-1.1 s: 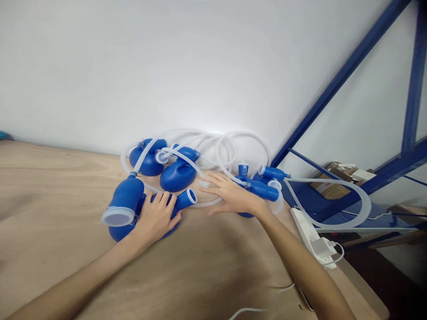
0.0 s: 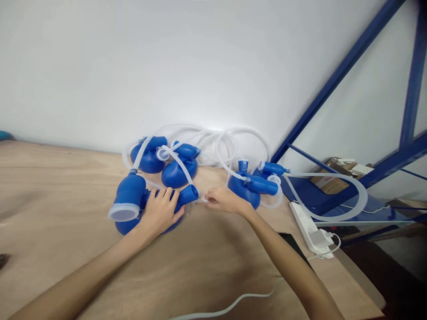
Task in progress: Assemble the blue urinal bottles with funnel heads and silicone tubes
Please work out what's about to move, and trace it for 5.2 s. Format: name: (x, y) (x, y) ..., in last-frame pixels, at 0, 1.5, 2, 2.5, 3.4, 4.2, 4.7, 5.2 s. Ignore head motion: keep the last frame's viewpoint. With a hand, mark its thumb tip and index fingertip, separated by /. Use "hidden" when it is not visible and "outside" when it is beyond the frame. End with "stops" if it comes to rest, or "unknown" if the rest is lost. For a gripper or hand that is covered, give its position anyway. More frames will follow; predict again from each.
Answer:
blue urinal bottle: (141, 221) (126, 216) (163, 211) stops
blue funnel head: (129, 195) (136, 193) (201, 181) (209, 178) (221, 188) (225, 184) (226, 182) (208, 186)
translucent silicone tube: (146, 143) (128, 150) (145, 146) (150, 154) (149, 163) (168, 163) (154, 169) (186, 155)
white sealing ring: (204, 198) hidden (198, 225) stops
translucent funnel cap with strap: (124, 212) (146, 211) (227, 181) (232, 175) (252, 188) (254, 183) (255, 185) (232, 181)
left hand: (182, 203)/(178, 193) (192, 205)/(190, 193) (179, 177)/(183, 153) (187, 172)/(189, 168) (196, 196)/(196, 194) (214, 191)/(211, 173) (210, 188)/(206, 176) (214, 200)/(210, 167)
right hand: (204, 203)/(213, 206) (127, 239)/(127, 184) (224, 200)/(206, 165) (209, 174)/(216, 158) (228, 181)/(231, 181) (239, 169)/(246, 179) (244, 173)/(253, 183) (224, 169)/(230, 175)

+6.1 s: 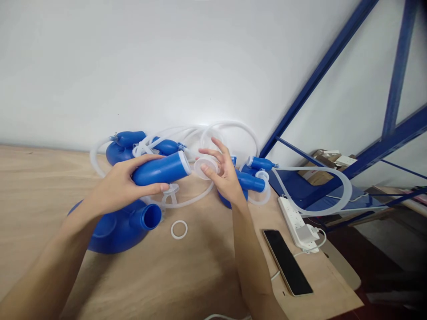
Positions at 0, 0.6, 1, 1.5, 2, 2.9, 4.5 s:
blue urinal bottle: (117, 228) (117, 228) (117, 228) (117, 228) (117, 228) (117, 228) (107, 238)
blue funnel head: (159, 171) (155, 175) (152, 183) (158, 187) (151, 189) (141, 192) (109, 194)
white sealing ring: (185, 163) (181, 166) (178, 181) (183, 185) (207, 192) (184, 240) (184, 240)
translucent funnel cap with strap: (206, 167) (202, 182) (198, 193) hidden hidden hidden (218, 214)
left hand: (171, 181)/(164, 157) (164, 180)/(160, 164) (160, 193)/(158, 170) (164, 201)/(166, 173) unknown
right hand: (201, 166)/(207, 138) (174, 187)/(176, 188) (186, 200)/(181, 193) (178, 190)/(185, 192) (206, 189)/(211, 195) (186, 193)/(182, 185) (117, 239)/(121, 198)

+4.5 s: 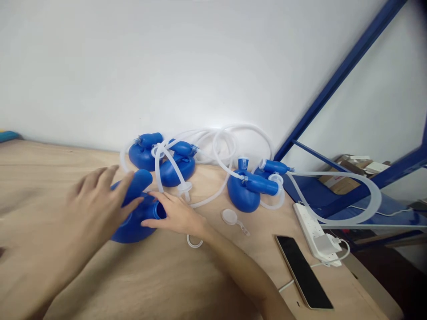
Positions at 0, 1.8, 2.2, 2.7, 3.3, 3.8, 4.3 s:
blue urinal bottle: (133, 222) (97, 163) (91, 163) stops
blue funnel head: (134, 187) (84, 141) stops
blue urinal bottle: (144, 156) (135, 178) (138, 188) (137, 194) (137, 202) stops
blue funnel head: (151, 140) (149, 155) (148, 160) (150, 165) (152, 172) (154, 173) (154, 174)
translucent silicone tube: (123, 156) (201, 219) (194, 269) (168, 282) stops
left hand: (139, 191)/(137, 176) (97, 160)/(54, 152) (142, 178)/(135, 171) unknown
right hand: (139, 226)/(143, 191) (258, 258)/(230, 239) (233, 230)/(204, 205) (162, 178)/(160, 170) (158, 181)/(161, 181) (178, 189)/(171, 171) (179, 174)/(170, 174)

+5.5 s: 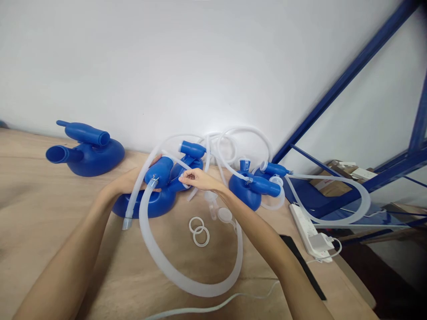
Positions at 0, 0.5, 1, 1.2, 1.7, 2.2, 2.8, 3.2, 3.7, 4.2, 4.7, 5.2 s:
blue urinal bottle: (145, 203) (143, 202) (142, 204) (146, 204) (147, 206) (148, 205) (148, 206) (148, 206) (150, 206) stops
blue funnel head: (159, 172) (158, 171) (158, 171) (163, 171) (167, 175) (166, 176) (167, 176) (167, 177) stops
translucent silicone tube: (195, 288) (195, 288) (195, 288) (195, 288) (210, 280) (206, 284) (210, 282) (209, 284) (213, 280) (228, 259) (227, 264) (225, 270)
white sealing ring: (185, 177) (196, 202) (204, 224) (204, 224) (204, 224) (204, 224) (204, 224) (204, 224) (204, 224) (204, 224) (204, 224) hidden
left hand: (161, 188)/(164, 152) (160, 187)/(162, 153) (162, 188)/(162, 152) (164, 189)/(169, 157) (168, 188)/(171, 163) (169, 189)/(171, 163) stops
right hand: (175, 181)/(187, 185) (192, 207)/(201, 210) (165, 187)/(171, 203) (153, 170)/(171, 192) (164, 173)/(175, 184) (164, 181)/(179, 189) (168, 182)/(183, 188) (170, 185)/(186, 191) (167, 188)/(187, 193) (171, 185)/(176, 175) (175, 186)/(174, 184) (175, 188)/(173, 175)

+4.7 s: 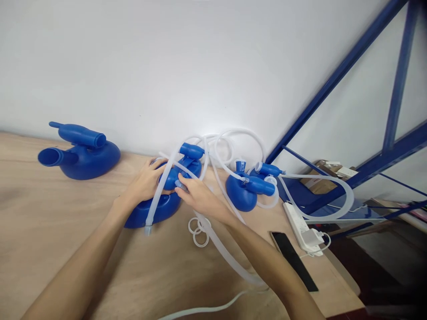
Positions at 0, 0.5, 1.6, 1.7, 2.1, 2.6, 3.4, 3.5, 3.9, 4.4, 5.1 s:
translucent silicone tube: (230, 259) (227, 265) (219, 276) (221, 278) (225, 282) (224, 272) (220, 267) (221, 267) (216, 274) (214, 275) (254, 267)
right hand: (176, 187)/(174, 185) (175, 189)/(173, 177) (175, 198)/(173, 180) (175, 198)/(174, 181) (178, 200)/(175, 183) (181, 182)/(171, 197) (178, 180)/(180, 194) (179, 180)/(182, 195) (180, 181)/(189, 200) (180, 186)/(188, 201) (211, 205)/(210, 192)

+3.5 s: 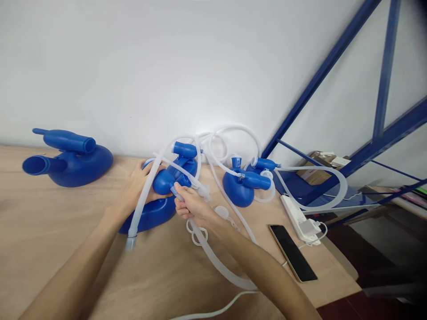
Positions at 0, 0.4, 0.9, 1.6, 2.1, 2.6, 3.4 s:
translucent silicone tube: (218, 265) (213, 273) (211, 274) (253, 262) (268, 301) stops
left hand: (169, 189)/(166, 169) (170, 191)/(166, 169) (170, 192)/(166, 169) (169, 191)/(166, 170) (169, 190)/(167, 165) (168, 186)/(161, 161) (150, 160)/(151, 169)
right hand: (172, 181)/(177, 195) (173, 181)/(184, 200) (173, 186)/(183, 201) (206, 203)/(206, 191) (175, 268)/(169, 227) (158, 192)/(166, 164) (156, 192)/(159, 170)

